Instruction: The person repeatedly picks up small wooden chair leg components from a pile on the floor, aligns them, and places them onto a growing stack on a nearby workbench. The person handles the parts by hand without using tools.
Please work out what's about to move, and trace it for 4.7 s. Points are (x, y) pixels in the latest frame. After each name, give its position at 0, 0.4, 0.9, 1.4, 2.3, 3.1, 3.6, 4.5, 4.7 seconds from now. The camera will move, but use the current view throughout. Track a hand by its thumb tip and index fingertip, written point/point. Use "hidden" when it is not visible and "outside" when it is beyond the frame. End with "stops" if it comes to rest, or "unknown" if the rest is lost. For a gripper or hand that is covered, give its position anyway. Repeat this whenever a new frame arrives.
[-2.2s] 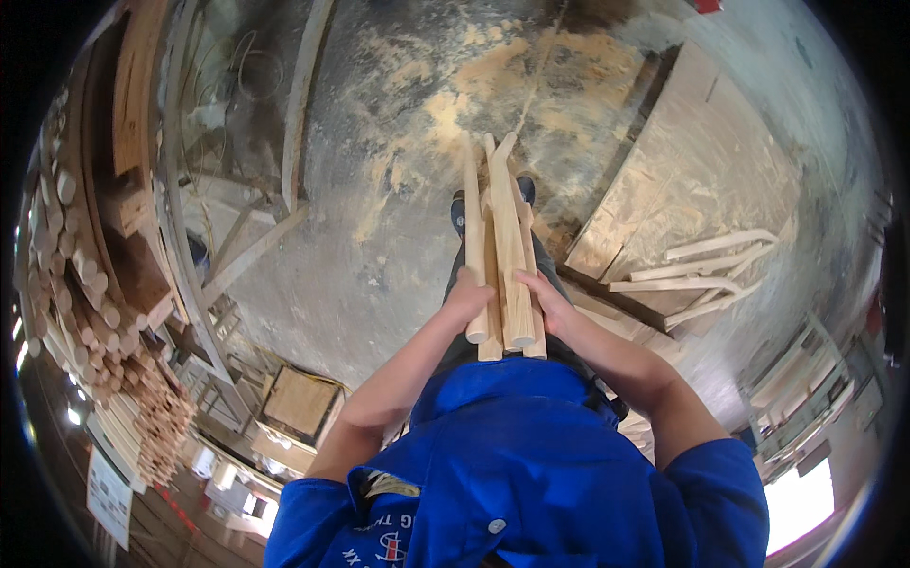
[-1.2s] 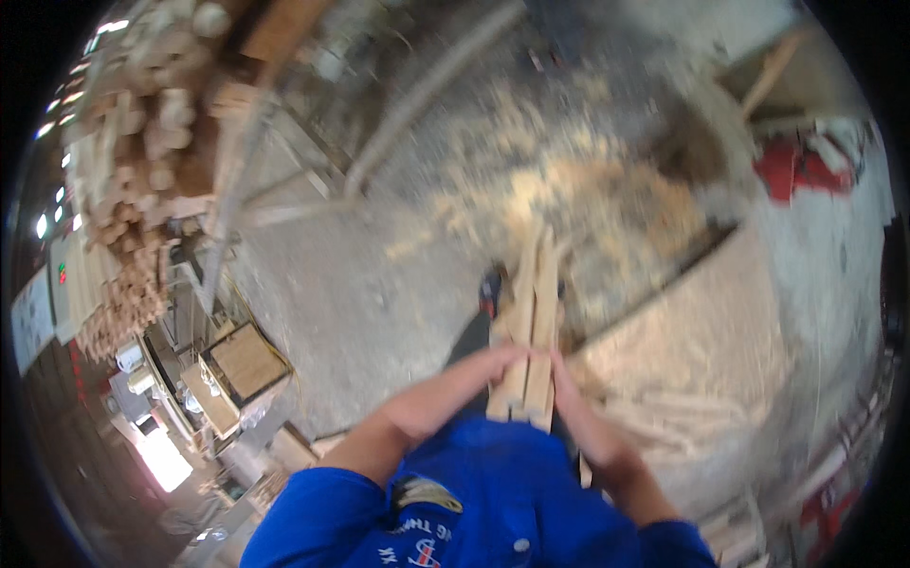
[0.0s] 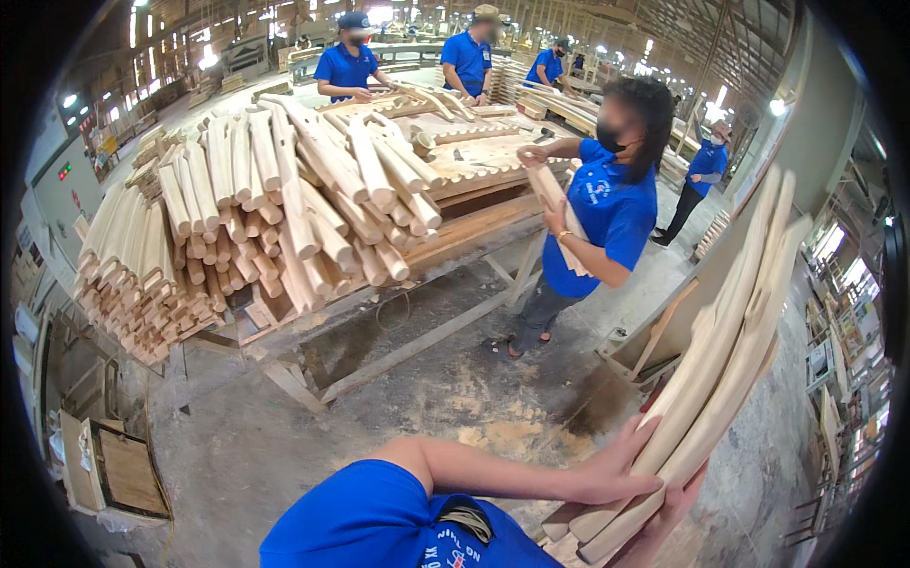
bundle of curved wooden chair legs: (711, 366) (542, 182) (368, 76) (365, 109) (387, 114) stops
left hand: (655, 482)/(652, 417) (554, 317)/(516, 240) (388, 101)/(372, 108) (376, 160)/(360, 148) (380, 173)/(368, 163) (418, 233)/(429, 211) (378, 352)/(421, 334) (580, 555)/(593, 547) (587, 549)/(596, 544)
right hand: (682, 485)/(704, 440) (584, 306)/(607, 237) (390, 100)/(381, 108) (362, 116)/(366, 120) (368, 155)/(378, 162) (457, 168)/(451, 170) (498, 387)/(500, 391) outside outside

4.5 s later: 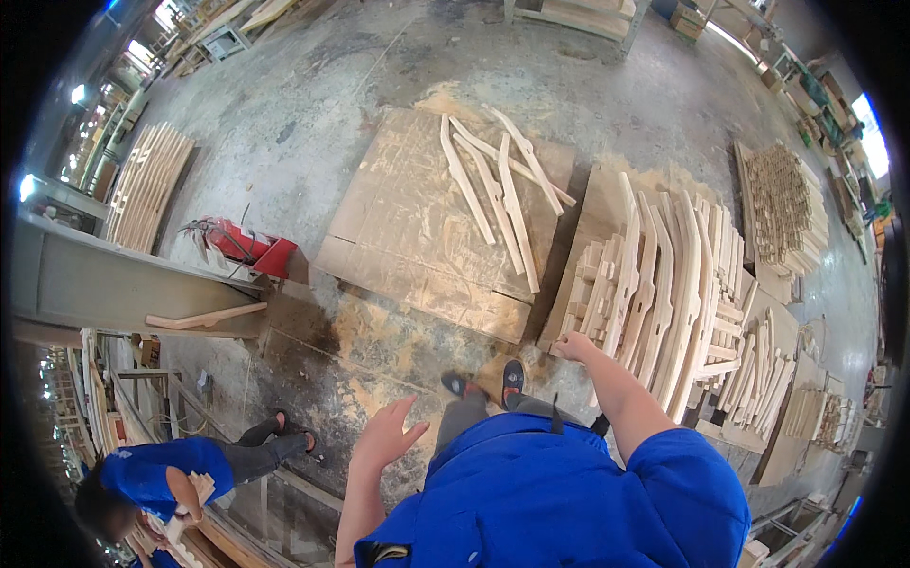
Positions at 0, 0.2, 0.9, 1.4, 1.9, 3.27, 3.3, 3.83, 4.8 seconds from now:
bundle of curved wooden chair legs: (500, 182) (500, 182) (500, 182) (504, 206) (502, 216) (502, 237) (502, 241) (456, 353) (417, 458)
left hand: (424, 425)/(412, 396) (421, 378)/(414, 354) (437, 260)/(430, 265) (470, 245)/(459, 250) (489, 230)/(476, 228) (515, 279)/(501, 282) (517, 282)/(502, 285) (476, 351)/(491, 358) (381, 468)/(394, 449)
right hand: (553, 345)/(563, 345) (550, 346)/(556, 347) (522, 270)/(528, 273) (546, 219)/(557, 203) (554, 205)/(563, 195) (516, 274)/(519, 276) (516, 275)/(518, 279) (458, 350)/(480, 368) (389, 465)/(412, 473)

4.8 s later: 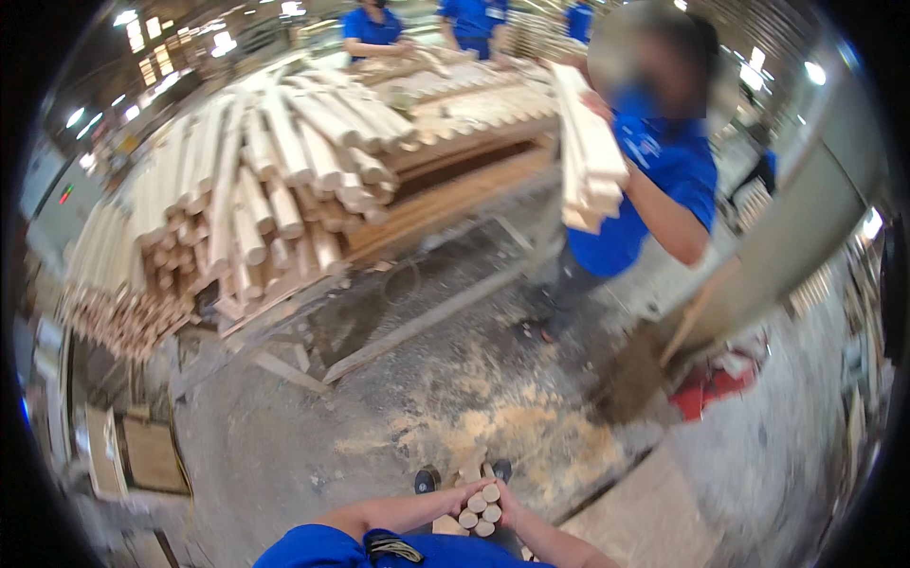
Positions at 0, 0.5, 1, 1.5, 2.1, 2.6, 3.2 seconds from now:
bundle of curved wooden chair legs: (479, 500) (485, 495) (317, 546) (129, 516) (179, 118) (261, 117) (251, 162)
left hand: (499, 478)/(507, 499) (480, 486)/(494, 486) (344, 548)/(344, 538) outside/(206, 551) (243, 183)/(200, 175) (297, 138)/(267, 133) (290, 293)/(263, 266)
right hand: (492, 475)/(469, 487) (475, 483)/(473, 500) (345, 537)/(340, 528) outside/(193, 497) (229, 165)/(241, 113) (284, 133)/(298, 105) (305, 121)/(300, 98)

